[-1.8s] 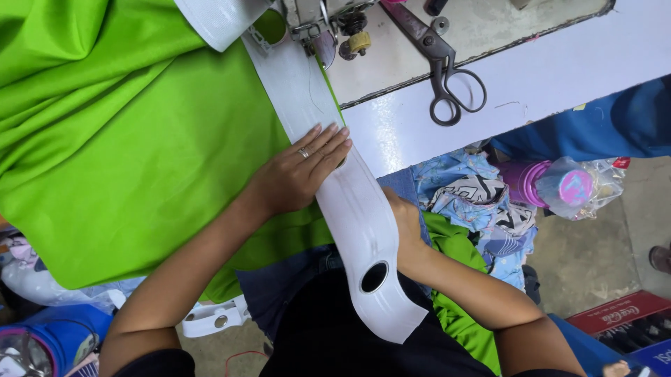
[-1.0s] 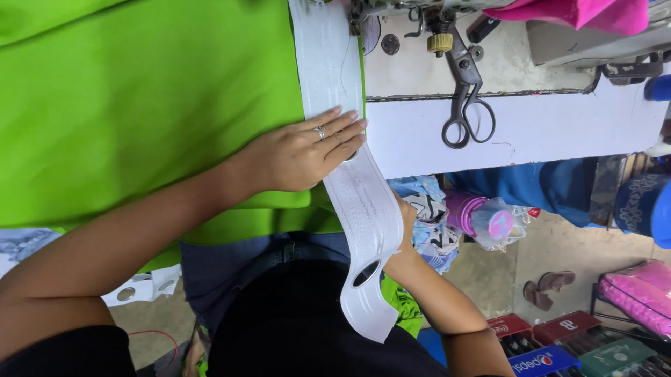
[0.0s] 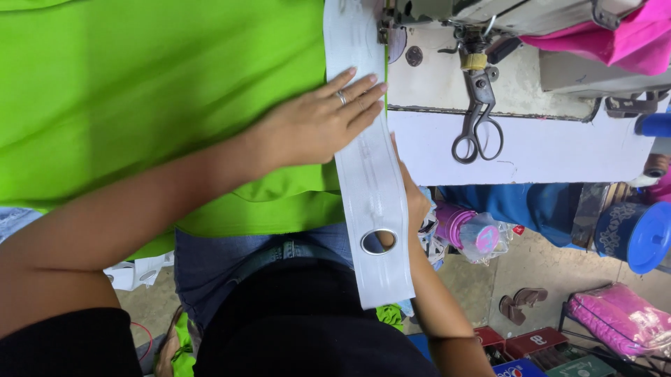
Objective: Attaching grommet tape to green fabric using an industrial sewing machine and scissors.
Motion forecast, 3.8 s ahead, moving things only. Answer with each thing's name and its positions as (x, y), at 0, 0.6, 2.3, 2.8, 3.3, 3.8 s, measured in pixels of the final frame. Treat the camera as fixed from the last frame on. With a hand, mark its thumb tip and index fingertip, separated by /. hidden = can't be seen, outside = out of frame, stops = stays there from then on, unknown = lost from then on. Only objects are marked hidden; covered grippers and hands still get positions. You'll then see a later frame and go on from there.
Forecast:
green fabric panel: (168, 99) (179, 108) (178, 121) (171, 107) (195, 78) (199, 78)
white grommet tape: (365, 152) (365, 158) (381, 139) (374, 154) (369, 153) (366, 158)
left hand: (346, 123)/(383, 105) (349, 133)/(377, 118) (13, 62)/(12, 49) (327, 178)/(385, 115) (370, 133)/(398, 130) (365, 133)/(394, 129)
right hand: (384, 219)/(395, 218) (386, 217)/(397, 217) (386, 194)/(398, 194) (367, 209)/(383, 212) (374, 214)/(385, 220) (375, 213)/(386, 220)

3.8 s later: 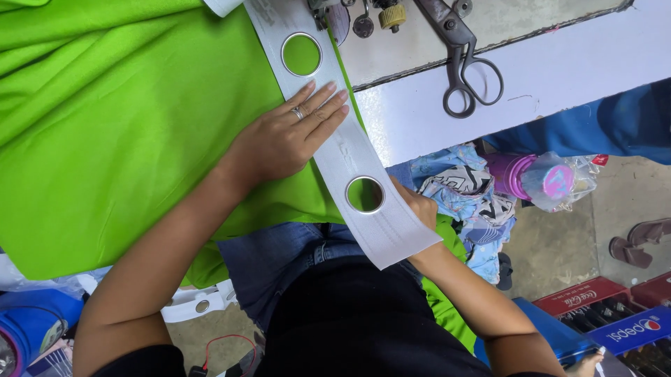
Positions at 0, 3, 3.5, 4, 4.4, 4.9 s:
green fabric panel: (147, 131) (309, 154) (208, 139) (92, 122) (162, 123) (111, 159)
white grommet tape: (335, 147) (317, 105) (308, 88) (303, 86) (301, 79) (307, 85)
left hand: (318, 124)/(348, 109) (327, 199)/(335, 130) (312, 180)/(370, 148) (305, 209)/(345, 188) outside (307, 248)/(306, 260)
right hand: (367, 197)/(384, 200) (376, 195)/(370, 167) (373, 200)/(372, 198) (367, 189)/(376, 200) (373, 184)/(367, 187) (361, 189)/(373, 194)

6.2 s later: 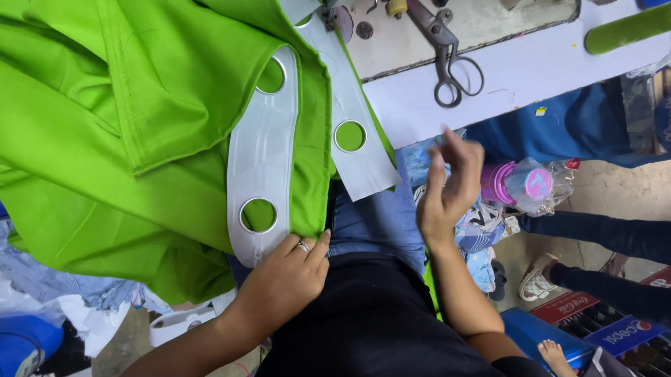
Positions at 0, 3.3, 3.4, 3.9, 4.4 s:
green fabric panel: (147, 141) (313, 64) (297, 60) (312, 71) (214, 137)
right hand: (425, 152)/(429, 131) (317, 87)/(304, 87) (314, 85)/(280, 81) (328, 87)/(318, 98) (347, 99)/(334, 103)

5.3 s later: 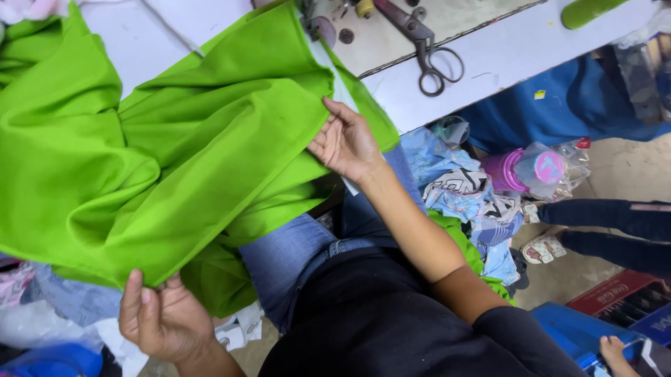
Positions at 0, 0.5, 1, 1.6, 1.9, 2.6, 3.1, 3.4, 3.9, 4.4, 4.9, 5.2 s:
green fabric panel: (178, 157) (279, 95) (219, 106) (148, 116) (147, 122) (161, 112) (162, 133) (161, 135) (167, 141) (163, 138) (178, 139) (183, 138)
white grommet tape: (338, 84) (338, 84) (323, 82) (304, 80) (308, 80) (318, 80) (309, 89) (305, 89) (293, 68) (281, 49) (290, 64) (294, 64)
left hand: (150, 296)/(135, 279) (326, 17)/(322, 6) unknown
right hand: (326, 104)/(318, 119) (325, 141)/(312, 139) (385, 143)/(395, 115) (368, 165)/(368, 152) (370, 170)/(373, 147) (377, 180)/(366, 172) (375, 181)/(371, 184) (374, 180)/(372, 183) (367, 154)/(367, 162) (361, 133)/(360, 136) (371, 138)/(361, 137) (371, 144)/(360, 141)

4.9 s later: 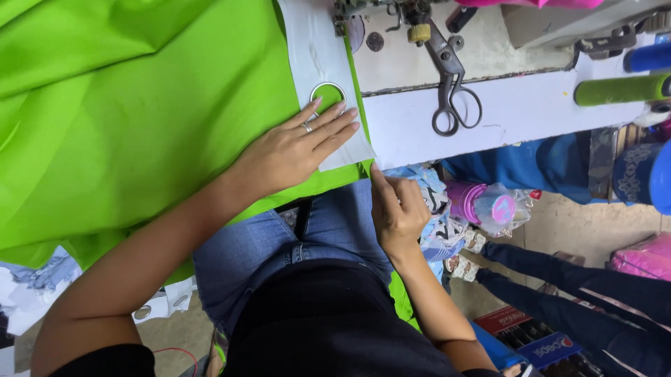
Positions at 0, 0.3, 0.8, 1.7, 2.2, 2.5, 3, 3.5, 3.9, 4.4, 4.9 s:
green fabric panel: (152, 115) (161, 117) (165, 96) (161, 102) (163, 103) (168, 106) (169, 103) (163, 92) (154, 67) (140, 37) (90, 70)
white grommet tape: (320, 68) (322, 69) (327, 63) (323, 69) (324, 69) (322, 69) (320, 62) (316, 44) (313, 21) outside (308, 6)
left hand: (317, 145)/(356, 126) (314, 148)/(355, 132) (325, 148)/(365, 135) (324, 156)/(355, 145) (325, 158)/(355, 145) (324, 159)/(353, 145) (320, 151)/(350, 136) (314, 129)/(347, 116) (313, 109)/(344, 95) (306, 87)/(338, 68) (209, 80)/(199, 23)
right hand: (382, 173)/(373, 170) (380, 179)/(370, 172) (376, 180)/(368, 170) (364, 174)/(358, 174) (361, 174)/(357, 172) (358, 174)/(355, 172) (355, 164)/(352, 164) (352, 146)/(350, 146) (351, 125)/(348, 125) (348, 98)/(344, 96) (351, 106)/(344, 98)

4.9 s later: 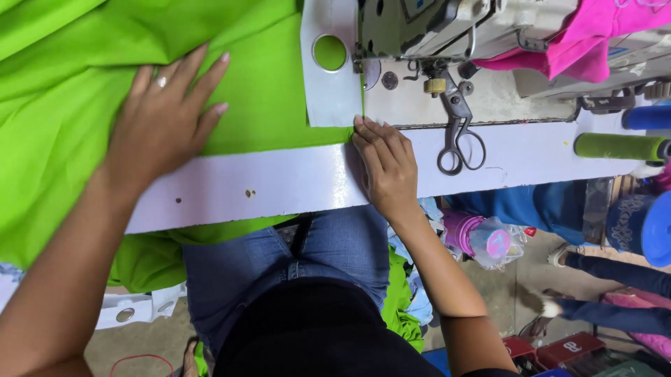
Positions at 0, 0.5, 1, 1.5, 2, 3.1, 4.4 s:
green fabric panel: (115, 89) (113, 88) (111, 70) (106, 77) (107, 51) (103, 43) (48, 76)
white grommet tape: (330, 47) (338, 34) (336, 22) (330, 12) (329, 1) outside outside
metal scissors: (457, 109) (457, 109) (457, 109) (457, 109) (457, 109) (457, 109) (361, 195)
left hand: (227, 105)/(224, 51) (344, 156)/(362, 122) (340, 157)/(356, 123) (339, 142)/(352, 110) (340, 121)/(351, 90) (334, 76)/(350, 40) (315, 9)/outside
right hand: (361, 142)/(355, 134) (359, 141)/(359, 138) (361, 140)/(358, 136) (359, 126)/(355, 124) (364, 117)/(358, 105) (425, 135)/(429, 105) (395, 240)/(350, 239)

